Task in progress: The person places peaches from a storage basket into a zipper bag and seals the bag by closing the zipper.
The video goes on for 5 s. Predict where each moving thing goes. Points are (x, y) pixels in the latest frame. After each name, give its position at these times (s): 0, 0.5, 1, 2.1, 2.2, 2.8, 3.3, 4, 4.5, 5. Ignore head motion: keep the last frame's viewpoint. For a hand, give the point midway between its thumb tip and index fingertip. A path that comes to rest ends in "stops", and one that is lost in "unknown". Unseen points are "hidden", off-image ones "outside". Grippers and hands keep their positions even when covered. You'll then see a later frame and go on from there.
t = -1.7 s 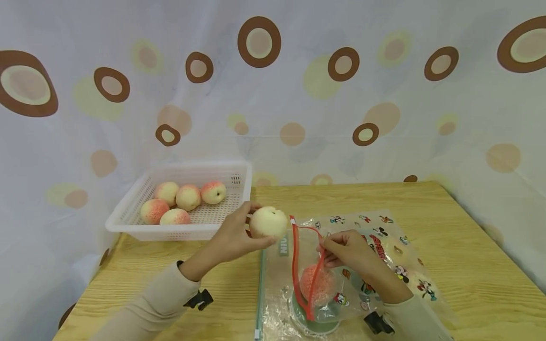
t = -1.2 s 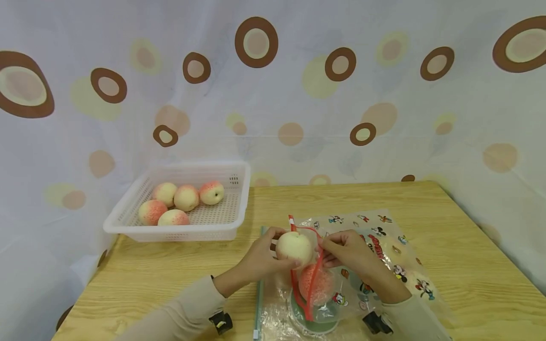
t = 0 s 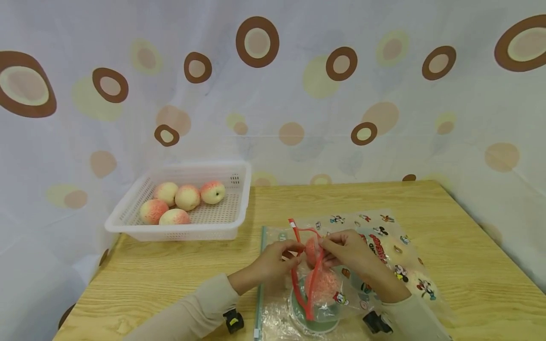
clear cartoon-print bag with red zipper: (364, 266) (364, 266) (364, 267) (404, 242) (406, 241) (419, 244) (416, 250) (376, 259) stops
left hand: (309, 250) (304, 256) (304, 262) (363, 219) (365, 211) (375, 206) (356, 227) (313, 261) (312, 265) (304, 249)
right hand: (322, 243) (322, 243) (325, 243) (423, 194) (428, 191) (472, 171) (450, 178) (345, 231) (337, 235) (337, 235)

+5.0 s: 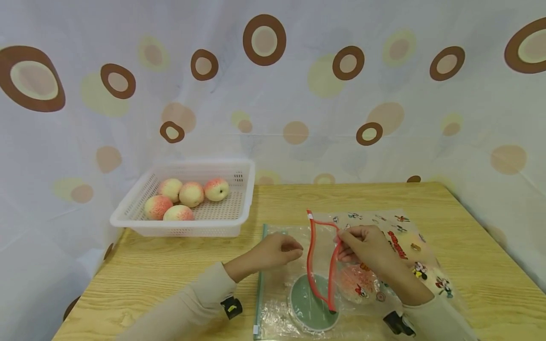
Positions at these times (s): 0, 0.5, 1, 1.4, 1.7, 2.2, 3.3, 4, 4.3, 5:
pale yellow and pink peach: (178, 216) (178, 216) (180, 215) (181, 214) (181, 215) (184, 214) (280, 221) (323, 253) (327, 252) (329, 251)
left hand: (307, 249) (268, 214) (211, 198) (199, 209) (195, 214) (197, 214) (290, 216) (331, 247) (333, 244) (335, 242)

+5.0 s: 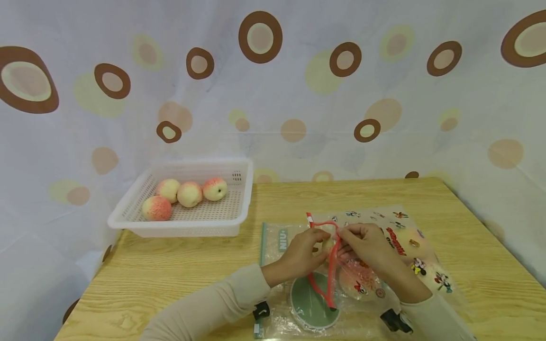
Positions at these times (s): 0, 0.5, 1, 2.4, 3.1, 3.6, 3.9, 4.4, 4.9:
pale yellow and pink peach: (157, 208) (157, 208) (157, 208) (161, 210) (165, 197) (243, 201) (292, 255) (319, 274) (347, 282)
left hand: (334, 240) (320, 238) (253, 206) (172, 209) (176, 196) (248, 205) (295, 253) (327, 269) (339, 272)

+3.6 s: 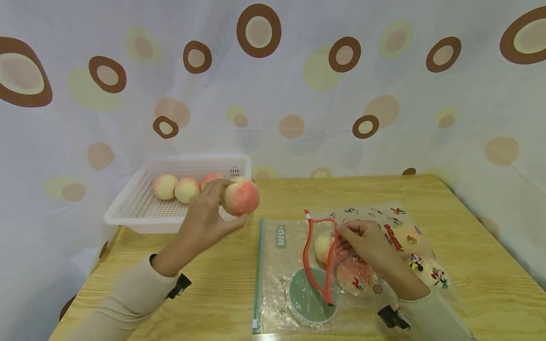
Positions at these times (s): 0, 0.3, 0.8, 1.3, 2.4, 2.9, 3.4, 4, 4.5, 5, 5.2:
pale yellow and pink peach: (327, 247) (327, 247) (327, 247) hidden hidden (339, 239) stops
pale yellow and pink peach: (241, 197) (290, 251) (317, 270) (344, 278) stops
left hand: (246, 202) (293, 250) (325, 265) (337, 269) (316, 229) (319, 223) (312, 219) (313, 218) (315, 218) (316, 210) (316, 210)
right hand: (339, 230) (339, 230) (339, 230) (339, 231) (335, 234) (328, 243) (322, 278) (322, 219) (314, 202) stops

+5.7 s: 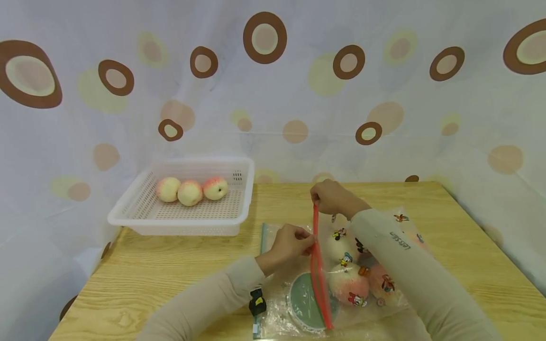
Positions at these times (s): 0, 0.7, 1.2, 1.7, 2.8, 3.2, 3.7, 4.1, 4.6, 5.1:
pale yellow and pink peach: (342, 247) (344, 243) (344, 240) (343, 236) (349, 222) (377, 209) (406, 194) (416, 194) stops
pale yellow and pink peach: (349, 283) (346, 276) (345, 272) (344, 269) (333, 242) (349, 221) hidden hidden hidden (389, 197)
clear cartoon-print bag with red zipper: (370, 264) (372, 258) (373, 256) (382, 254) (378, 241) (397, 225) (429, 216) (433, 216) (433, 216) (428, 218)
clear zipper bag with green dinosaur print: (317, 293) (317, 293) (317, 293) (317, 293) (332, 269) (339, 264) (333, 268) (331, 268) (334, 269) (348, 277)
left hand: (321, 238) (329, 298) (327, 302) (329, 288) (300, 259) (302, 269) (298, 280) (297, 281) (301, 281) (296, 257)
right hand: (326, 202) (333, 194) (330, 192) (369, 218) (336, 251) (351, 221) (373, 198) (379, 192) (377, 195) (350, 207)

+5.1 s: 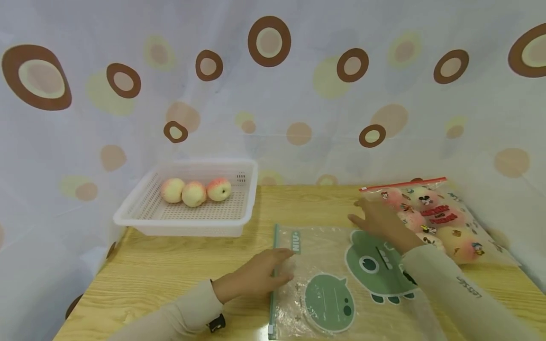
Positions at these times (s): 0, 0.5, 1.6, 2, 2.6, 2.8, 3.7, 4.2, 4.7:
left hand: (298, 259) (263, 244) (260, 246) (277, 253) (285, 260) stops
right hand: (353, 209) (297, 260) (290, 276) (294, 275) (297, 274) (299, 271) (348, 255) (340, 254) (324, 256)

